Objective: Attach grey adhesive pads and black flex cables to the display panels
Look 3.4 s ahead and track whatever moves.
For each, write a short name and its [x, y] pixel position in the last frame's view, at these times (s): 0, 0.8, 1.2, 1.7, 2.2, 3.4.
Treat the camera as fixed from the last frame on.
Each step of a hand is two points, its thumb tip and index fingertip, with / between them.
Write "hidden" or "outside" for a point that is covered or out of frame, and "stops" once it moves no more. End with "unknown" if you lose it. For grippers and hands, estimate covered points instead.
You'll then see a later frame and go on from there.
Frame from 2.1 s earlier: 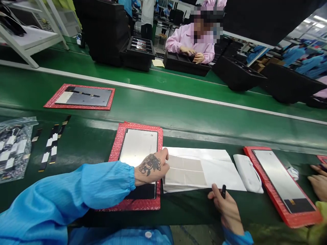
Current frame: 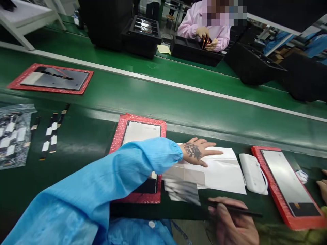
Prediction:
black tweezers: [235, 208] [192, 197] [178, 193] stops
grey adhesive pad: [182, 191] [127, 195] [140, 184] [145, 182] stops
left hand: [204, 162]/[213, 157] [134, 186]/[124, 187] [128, 181]/[124, 190] stops

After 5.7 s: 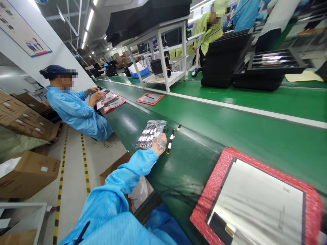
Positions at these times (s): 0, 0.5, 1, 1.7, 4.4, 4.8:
black tweezers: hidden outside [263, 237] [252, 231] hidden outside
display panel on red bubble wrap: [258, 208] [258, 208] [258, 208] [258, 208] [259, 225] [229, 196]
grey adhesive pad: [251, 238] [251, 238] [251, 238] hidden outside [211, 208]
black flex cable: [165, 133] [224, 201] [266, 210] [265, 203] [256, 213] [229, 184]
left hand: [166, 142]/[164, 138] [225, 202]/[211, 199] [234, 215]/[238, 219] [222, 231]/[231, 235] [211, 202]/[201, 201] [193, 189]/[193, 182]

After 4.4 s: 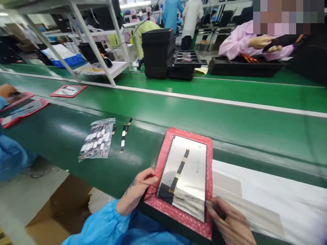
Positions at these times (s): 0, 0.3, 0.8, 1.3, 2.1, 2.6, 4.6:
black tweezers: hidden [175, 211] hidden hidden [286, 212] [285, 210] outside
display panel on red bubble wrap: [184, 177] [167, 167] [156, 108] [159, 102] [156, 118] stops
grey adhesive pad: [189, 203] [153, 188] [137, 107] [136, 104] [122, 102] stops
grey adhesive pad: [227, 184] [227, 184] [227, 184] [227, 184] [227, 184] [227, 184] [194, 204]
black flex cable: [180, 170] [165, 158] [155, 103] [165, 100] [160, 119] stops
left hand: [160, 177]/[155, 180] [145, 175]/[148, 168] [145, 96]/[144, 99] [167, 106]/[166, 105] [240, 210]/[244, 183] [240, 210]/[244, 183] [182, 198]/[172, 201]

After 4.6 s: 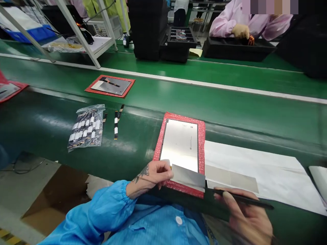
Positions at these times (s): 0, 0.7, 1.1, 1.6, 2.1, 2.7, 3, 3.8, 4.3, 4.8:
black tweezers: [245, 199] [223, 190] [223, 190] [224, 190] [222, 190] [223, 190] [223, 190] [212, 181] hidden hidden
grey adhesive pad: [188, 178] [180, 175] [180, 175] [182, 175] [182, 175] [182, 174] [183, 174] [185, 174] stops
left hand: [177, 174]/[169, 177] [173, 172]/[170, 178] [174, 172]/[170, 179] [174, 172]/[171, 179] [172, 171]/[169, 178] [170, 172]/[164, 178] [171, 171]/[171, 172] [185, 195]/[186, 173] [124, 143]/[126, 142] [116, 128]/[110, 132]
right hand: [216, 188]/[223, 189] [212, 182]/[214, 185] [212, 182]/[214, 185] [213, 182]/[214, 185] [212, 182]/[214, 185] [211, 182]/[214, 185] [211, 182]/[214, 185] [202, 173]/[207, 169] unknown

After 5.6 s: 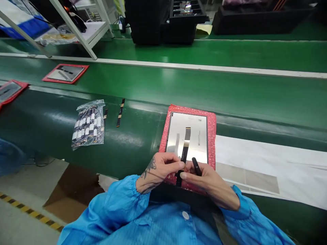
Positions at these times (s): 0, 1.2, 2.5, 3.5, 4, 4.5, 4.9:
black tweezers: [197, 167] [187, 160] [188, 160] [180, 203] [238, 198] [297, 193] [299, 200]
display panel on red bubble wrap: [188, 146] [188, 146] [188, 146] [177, 142] [161, 78] [167, 75] [167, 75]
grey adhesive pad: hidden hidden hidden [164, 164] [138, 77] [140, 78] [142, 79]
black flex cable: [66, 71] [66, 71] [66, 71] [169, 137] [154, 75] [168, 72] [168, 72]
black flex cable: [185, 150] [191, 146] [185, 145] [169, 137] [161, 70] [168, 72] [168, 72]
left hand: [190, 163]/[180, 171] [170, 173]/[177, 170] [173, 177]/[179, 168] [146, 152]/[154, 149] [143, 64]/[140, 63] [159, 60]/[158, 58] [238, 192]/[260, 178]
right hand: [179, 173]/[184, 178] [181, 159]/[183, 166] [185, 157]/[186, 158] [168, 208]/[168, 206] unknown

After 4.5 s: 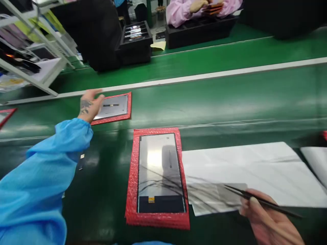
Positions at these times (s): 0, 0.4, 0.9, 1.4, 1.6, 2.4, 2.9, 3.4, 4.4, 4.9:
black tweezers: [261, 201] [263, 210] [254, 203] [253, 203] [253, 200] outside outside [214, 221] stops
grey adhesive pad: [72, 121] [53, 129] stops
grey adhesive pad: [203, 193] [203, 193] [203, 193] [203, 193] [203, 193] [193, 231] [171, 220] [171, 197] stops
left hand: [108, 93]/[109, 91] [212, 215]/[229, 190] [209, 203]/[222, 177] [210, 203]/[223, 177] [210, 205]/[222, 178] [207, 174]/[221, 175] [153, 224]/[149, 222] [155, 202]/[154, 198] [156, 202]/[156, 187] [155, 203]/[157, 188]
right hand: [244, 193]/[236, 192] [248, 202]/[252, 199] [236, 196]/[238, 194] [235, 196]/[237, 195] [236, 193]/[237, 193] outside outside [198, 211]/[204, 211] stops

